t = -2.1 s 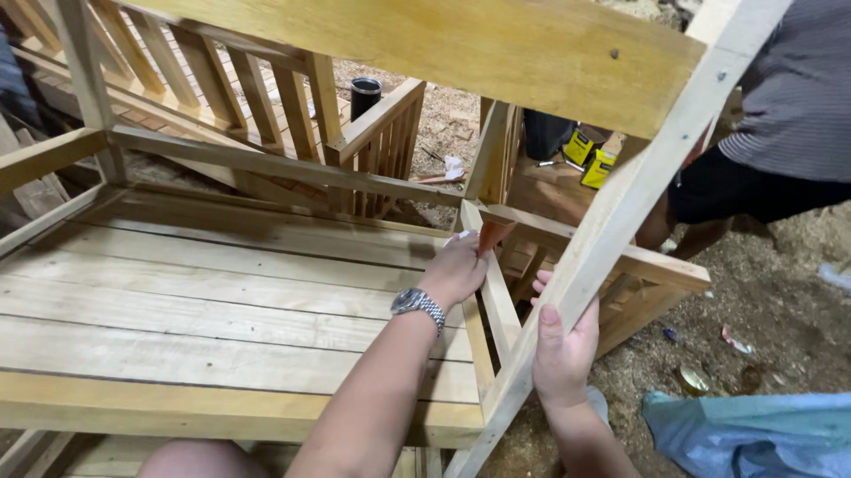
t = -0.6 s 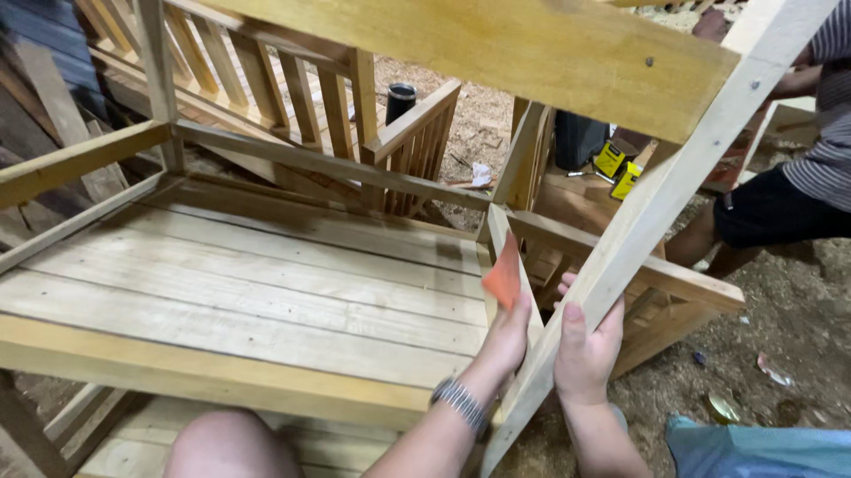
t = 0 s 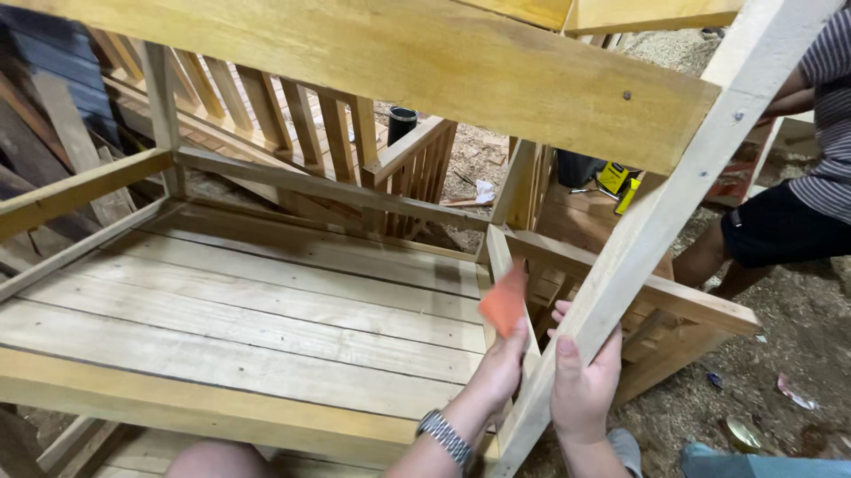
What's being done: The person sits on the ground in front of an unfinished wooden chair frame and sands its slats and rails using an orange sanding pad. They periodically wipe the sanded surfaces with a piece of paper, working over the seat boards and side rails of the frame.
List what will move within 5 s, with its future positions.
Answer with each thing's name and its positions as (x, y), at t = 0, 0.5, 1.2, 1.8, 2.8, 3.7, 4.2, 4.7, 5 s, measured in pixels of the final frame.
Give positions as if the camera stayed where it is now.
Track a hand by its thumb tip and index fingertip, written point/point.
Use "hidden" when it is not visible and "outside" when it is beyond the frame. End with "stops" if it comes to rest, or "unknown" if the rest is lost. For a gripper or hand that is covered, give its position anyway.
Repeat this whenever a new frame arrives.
orange sandpaper sheet with white back: (505, 303) (507, 289) (499, 285) (515, 312) (499, 271) (438, 366) (548, 414) (670, 444) (554, 387)
left hand: (518, 318)/(520, 312) (517, 304)/(519, 302) (516, 300)/(520, 292) (529, 333)/(521, 317) (515, 281)/(527, 278) (410, 362)/(430, 341) (536, 430)/(543, 405) (479, 373)/(489, 356) (509, 376)/(520, 365)
right hand: (564, 337)/(585, 303) (565, 336)/(583, 305) (568, 340)/(586, 308) (567, 337)/(580, 312) (572, 336)/(585, 307) (571, 347)/(591, 312) (564, 451)/(562, 406) (684, 471)/(690, 423) (565, 382)/(526, 354)

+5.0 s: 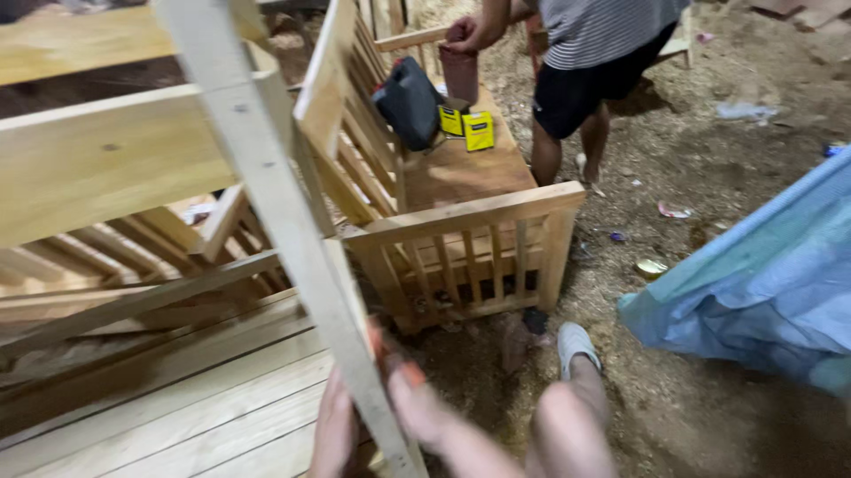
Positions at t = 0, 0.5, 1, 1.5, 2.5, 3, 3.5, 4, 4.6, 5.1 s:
orange sandpaper sheet with white back: (391, 358) (368, 302) (368, 316) (370, 307) (381, 324) (376, 328) (380, 333) (376, 316) (367, 332) (371, 330)
left hand: (352, 374)/(369, 354) (347, 380)/(363, 364) (352, 369)/(366, 356) (345, 349)/(342, 343) (321, 361)/(350, 343) (314, 364)/(341, 348) (296, 360)/(314, 327) (307, 362)/(330, 338) (356, 366)/(375, 359) (359, 358)/(371, 350)
right hand: (391, 352)/(361, 345) (361, 289)/(333, 296) (372, 297)/(351, 286) (372, 284)/(343, 282) (392, 302)/(371, 301) (378, 302)/(366, 304) (391, 303)/(359, 311) (387, 302)/(355, 313) (357, 328)/(345, 310) (356, 335)/(339, 319)

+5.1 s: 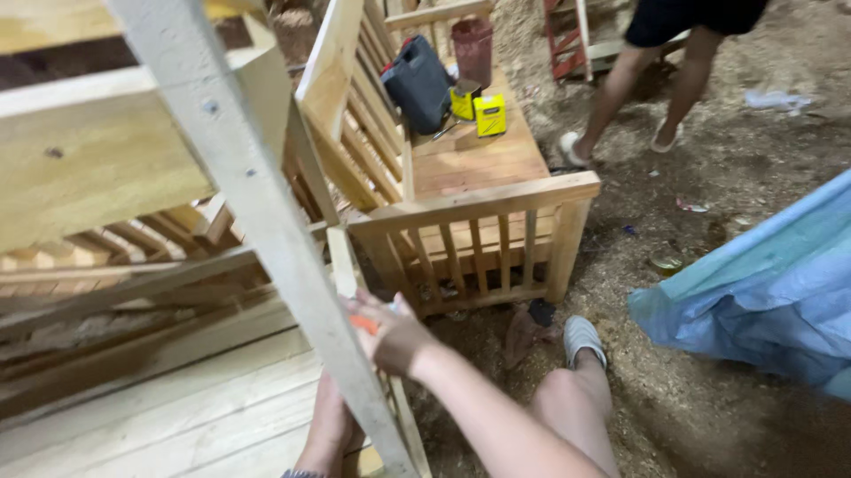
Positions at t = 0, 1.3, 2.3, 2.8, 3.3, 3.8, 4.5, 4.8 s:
orange sandpaper sheet with white back: (364, 321) (344, 271) (329, 266) (332, 268) (337, 256) (329, 251) (325, 228) (340, 237)
left hand: (351, 350)/(365, 341) (341, 378)/(326, 351) (314, 354)/(313, 351) (310, 353)/(304, 310) (314, 359)/(310, 294) (320, 358)/(313, 293) (312, 355)/(308, 289) (314, 357)/(311, 291)
right hand: (348, 327)/(332, 308) (347, 283)/(341, 259) (331, 279)/(331, 255) (335, 281)/(334, 261) (334, 268)/(331, 248) (325, 260)/(325, 249) (321, 236)/(320, 235) (337, 247)/(331, 233)

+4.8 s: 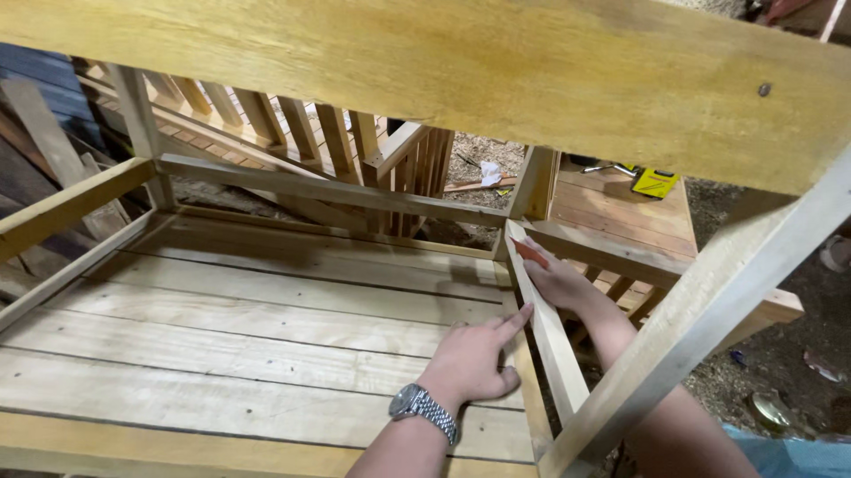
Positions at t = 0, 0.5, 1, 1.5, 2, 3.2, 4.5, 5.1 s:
right hand: (525, 262)/(517, 243) (526, 259)/(522, 238) (519, 270)/(510, 250) (518, 266)/(515, 244) (524, 257)/(514, 251) (517, 251)/(510, 261) (525, 274)/(523, 254) (524, 278)/(520, 257)

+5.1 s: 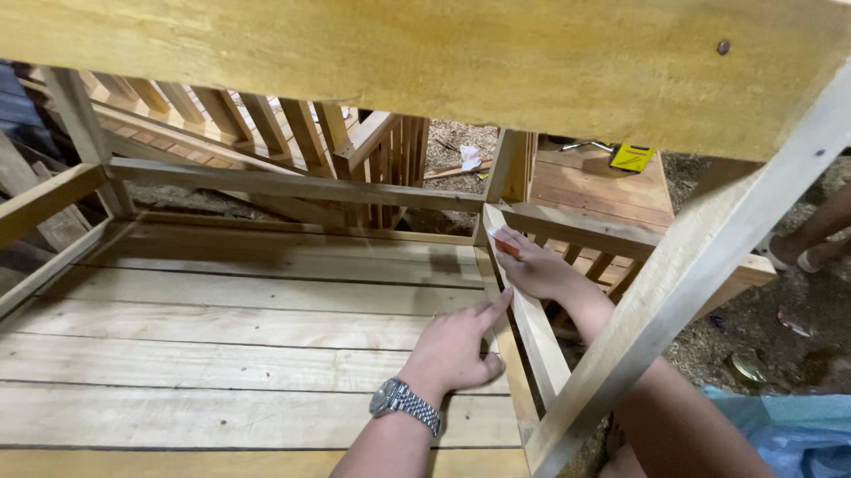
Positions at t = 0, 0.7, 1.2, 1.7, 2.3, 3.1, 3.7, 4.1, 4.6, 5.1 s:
orange sandpaper sheet with white back: (505, 246) (512, 268) (515, 261) (531, 293) (511, 252) (468, 291) (498, 300) (495, 270) (502, 263) (496, 254)
left hand: (497, 363)/(507, 290) (493, 375)/(510, 297) (493, 374)/(510, 296) (497, 373)/(511, 298) (485, 292)/(459, 248) (455, 286)/(460, 276) (490, 261)/(512, 254) (484, 245)/(501, 234) (497, 222)/(517, 222) (495, 226)/(506, 224)
right hand: (505, 259)/(500, 237) (506, 280)/(503, 254) (512, 275)/(503, 255) (525, 305)/(509, 281) (526, 223)/(499, 212) (513, 297)/(524, 260) (512, 287)/(504, 265) (514, 286)/(512, 248) (515, 291)/(525, 252) (514, 290)/(524, 253)

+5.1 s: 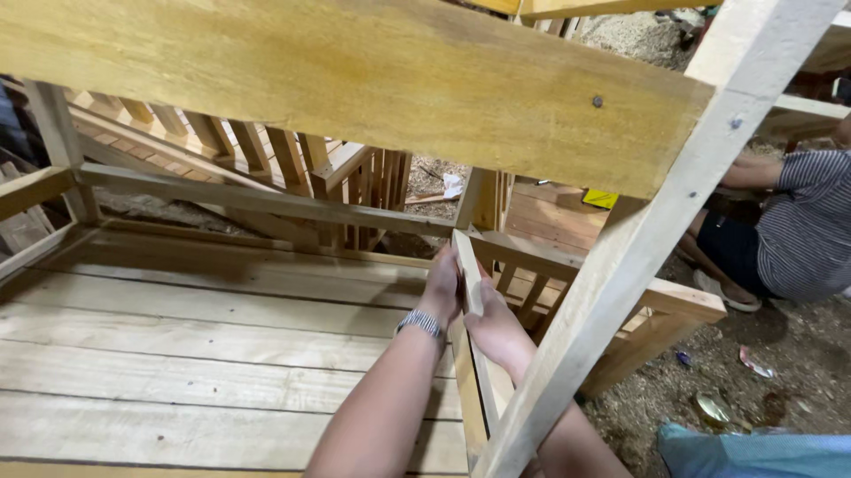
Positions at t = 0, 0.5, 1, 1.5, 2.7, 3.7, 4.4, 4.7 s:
orange sandpaper sheet with white back: (458, 280) (454, 271) (460, 248) (464, 248) (305, 346) (394, 433) (369, 430) (360, 425)
left hand: (458, 252)/(469, 251) (456, 253)/(467, 247) (474, 248)/(473, 245) (472, 255)/(480, 246) (299, 341)/(309, 298) outside/(459, 427) (432, 459)/(414, 405) (402, 434)/(391, 403)
right hand: (471, 316)/(484, 280) (469, 311)/(488, 279) (468, 301)/(484, 281) (478, 283)/(481, 277) (574, 366)/(557, 334) (504, 383)/(524, 365) (503, 395)/(523, 376) (500, 397)/(518, 385)

